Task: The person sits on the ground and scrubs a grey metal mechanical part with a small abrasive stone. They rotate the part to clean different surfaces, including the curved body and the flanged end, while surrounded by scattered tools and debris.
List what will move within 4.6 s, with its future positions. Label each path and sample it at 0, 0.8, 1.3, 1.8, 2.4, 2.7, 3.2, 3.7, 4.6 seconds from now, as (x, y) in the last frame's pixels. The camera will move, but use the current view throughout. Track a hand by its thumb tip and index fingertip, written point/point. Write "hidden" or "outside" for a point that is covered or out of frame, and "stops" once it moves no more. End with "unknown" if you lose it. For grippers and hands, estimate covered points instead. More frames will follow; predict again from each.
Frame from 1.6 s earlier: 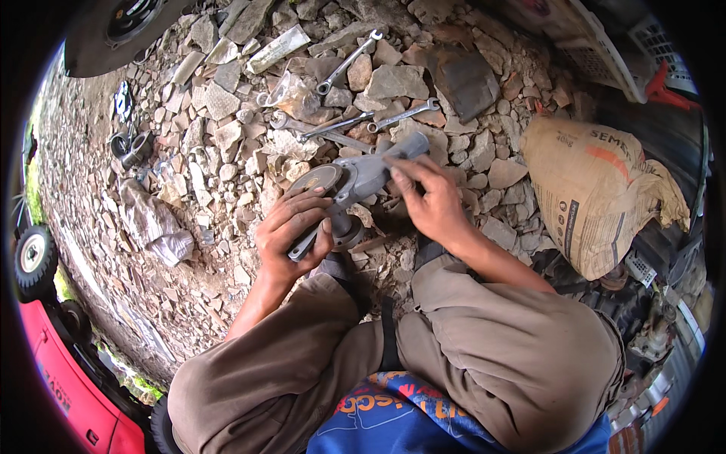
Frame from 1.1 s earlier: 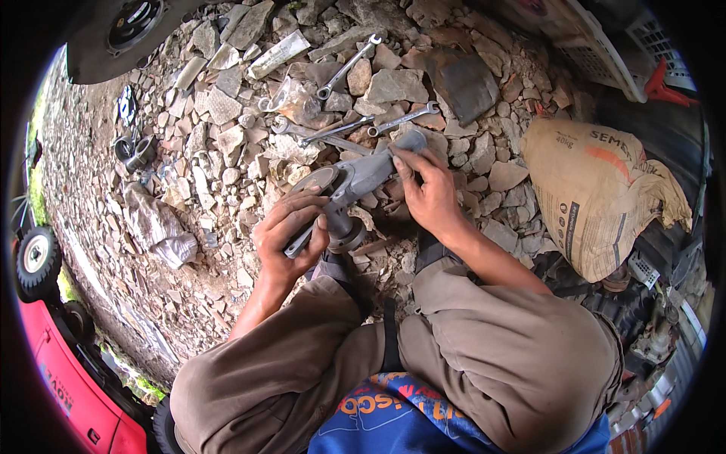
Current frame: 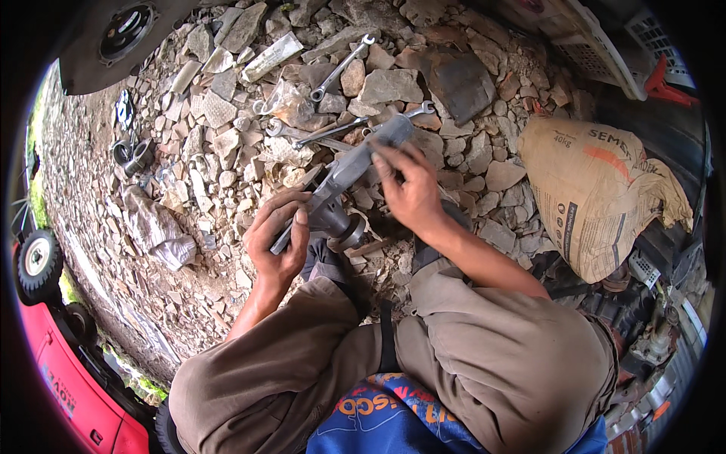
grey metal water pump housing: (340, 185) (334, 183) (329, 184) (330, 184) (326, 183) (322, 186) (329, 191) (340, 188) (353, 200)
small dark abrasive piece: (398, 175) (388, 187) (389, 183) (395, 171) (367, 170) (367, 166) (366, 167) (390, 169) hidden
left hand: (299, 209)/(302, 203) (293, 201)/(300, 195) (294, 197)/(303, 189) (292, 194)/(299, 187) (292, 191)/(298, 184) (291, 194)/(300, 188) (302, 206)/(307, 201) (314, 213)/(316, 208) (348, 271)/(349, 251)
right hand: (376, 160)/(373, 141) (364, 176)/(359, 153) (365, 179)/(354, 153) (369, 162)/(363, 139) (348, 186)/(336, 163) (351, 182)/(340, 159) (350, 187)/(341, 169) (373, 170)/(370, 157) (392, 206)/(373, 192)

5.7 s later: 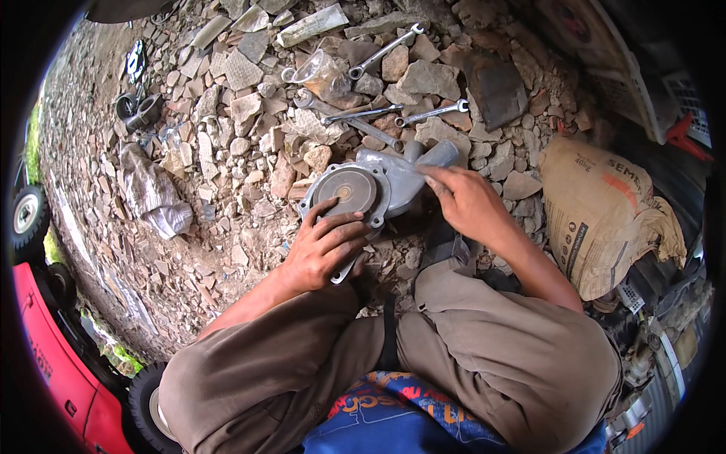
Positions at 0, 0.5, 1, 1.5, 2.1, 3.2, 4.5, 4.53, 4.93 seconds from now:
grey metal water pump housing: (377, 187) (377, 178) (360, 162) (350, 160) (351, 157) (356, 161) (351, 149) stops
small dark abrasive piece: hidden hidden hidden hidden hidden (424, 155) (437, 129) (437, 128) (423, 144)
left hand: (359, 253)/(362, 243) (349, 213)/(353, 201) (311, 172)/(321, 169) (303, 172)/(314, 169) (303, 174)/(314, 171) (309, 170)/(319, 167) (286, 151)/(302, 151) stops
right hand: (429, 179)/(415, 161) (422, 178)/(411, 152) (403, 155)/(393, 124) (377, 167)/(363, 137) (376, 167)/(366, 138) (419, 133)/(413, 111) (420, 122)/(417, 98) stops

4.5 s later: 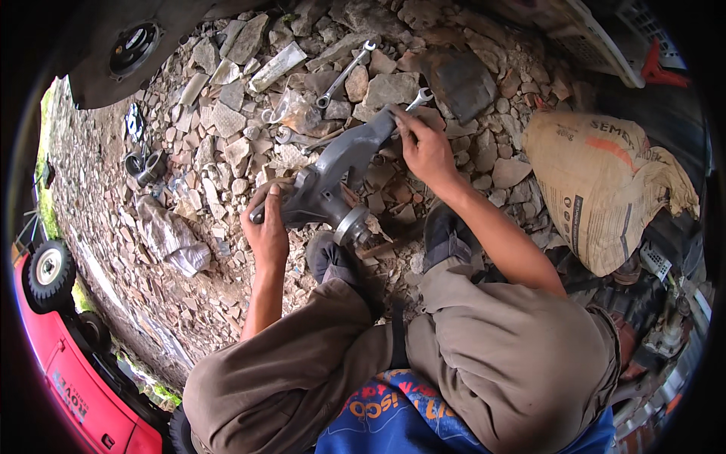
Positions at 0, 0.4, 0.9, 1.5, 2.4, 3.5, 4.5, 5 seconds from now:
small dark abrasive piece: (410, 135) (399, 153) (415, 129) (401, 141) hidden (401, 145) stops
right hand: (393, 132)/(384, 110) (392, 136)/(384, 113) (410, 129)/(407, 108) (393, 158)/(391, 115) (391, 158)/(394, 114) (388, 164)/(386, 117) (392, 158)/(385, 113) (388, 166)/(388, 117)

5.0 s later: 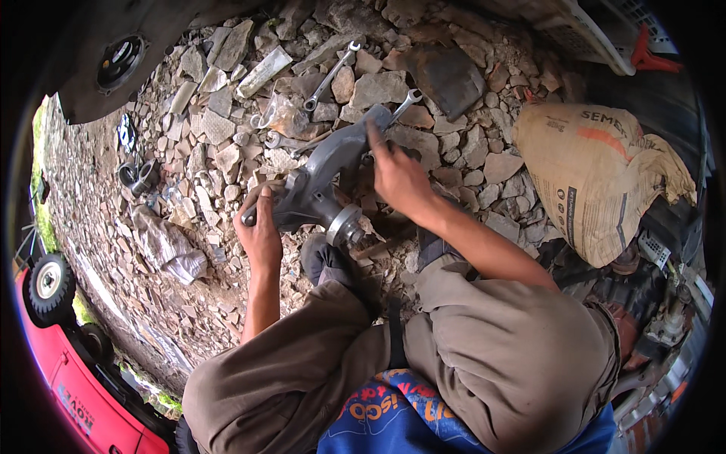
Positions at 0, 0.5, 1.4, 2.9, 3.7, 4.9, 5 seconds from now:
grey metal water pump housing: (321, 171) (320, 172) (320, 172) (327, 212) (353, 207) (347, 213) (341, 214)
small dark abrasive piece: (388, 148) (379, 151) hidden (342, 212) (399, 202) (440, 143) (435, 151)
left hand: (264, 188)/(280, 185) (263, 187)/(280, 186) (265, 187)/(280, 185) (303, 221)/(305, 215) (336, 257)/(341, 247) (319, 232)/(323, 226) (309, 228)/(316, 223)
right hand: (378, 166)/(376, 117) (373, 167)/(374, 119) (382, 159)/(389, 108) (357, 208)/(322, 180) (398, 204)/(382, 177) (437, 153)/(432, 115) (429, 156)/(424, 123)

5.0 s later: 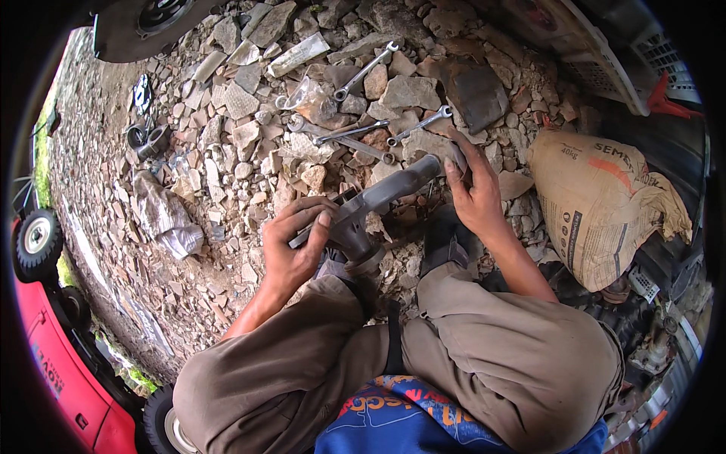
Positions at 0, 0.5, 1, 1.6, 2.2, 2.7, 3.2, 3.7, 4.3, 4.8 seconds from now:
grey metal water pump housing: (358, 207) (347, 201) (349, 196) (348, 201) (346, 212) (344, 215) (346, 215) (351, 209) (358, 207) (363, 212)
small dark abrasive piece: (457, 159) (418, 172) (418, 174) (411, 187) (373, 189) (365, 191) (371, 193) (382, 184) (433, 171) (420, 170)
left hand: (325, 215)/(331, 212) (287, 192)/(285, 195) (276, 181)/(287, 180) (286, 199)/(299, 197) (288, 205)/(299, 204) (291, 206)/(302, 204) (292, 205)/(303, 205) (294, 209)/(303, 206) (297, 233)/(317, 216) (367, 251)/(354, 191)
right hand: (451, 162)/(451, 130) (405, 169)/(411, 154) (402, 168)/(414, 161) (394, 186)/(398, 168) (369, 198)/(356, 185) (370, 200)/(353, 191) (370, 197)/(359, 186) (379, 190)/(370, 177) (419, 170)/(429, 156) (402, 170)/(414, 154)

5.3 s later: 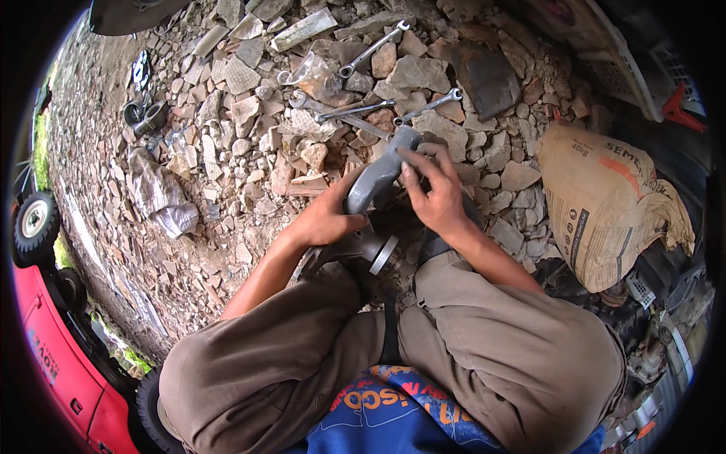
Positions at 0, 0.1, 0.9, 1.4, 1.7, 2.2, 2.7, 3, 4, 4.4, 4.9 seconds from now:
grey metal water pump housing: (363, 199) (357, 199) (352, 194) (362, 199) (369, 199) (366, 201) (361, 204) (355, 195) (345, 193) (346, 193) (356, 194)
small dark abrasive piece: (420, 177) (411, 185) (399, 170) (411, 172) (420, 162) (418, 164) (417, 166) (416, 167) hidden hidden hidden
left hand: (365, 225)/(363, 168) (359, 222)/(358, 165) (350, 218)/(352, 164) (360, 225)/(362, 166) (364, 229)/(367, 168) (366, 229)/(367, 168) (362, 227)/(362, 167) (356, 216)/(352, 165) (349, 203)/(343, 169) (349, 203)/(343, 168) (358, 214)/(357, 158)
right hand: (405, 171)/(404, 151) (396, 177)/(389, 155) (397, 175)/(381, 143) (412, 174)/(390, 146) (414, 174)/(396, 146) (400, 196)/(383, 169) (398, 193)/(379, 164) (398, 175)/(383, 146) (384, 156)/(367, 129) (385, 159)/(366, 131) (404, 154)/(377, 133)

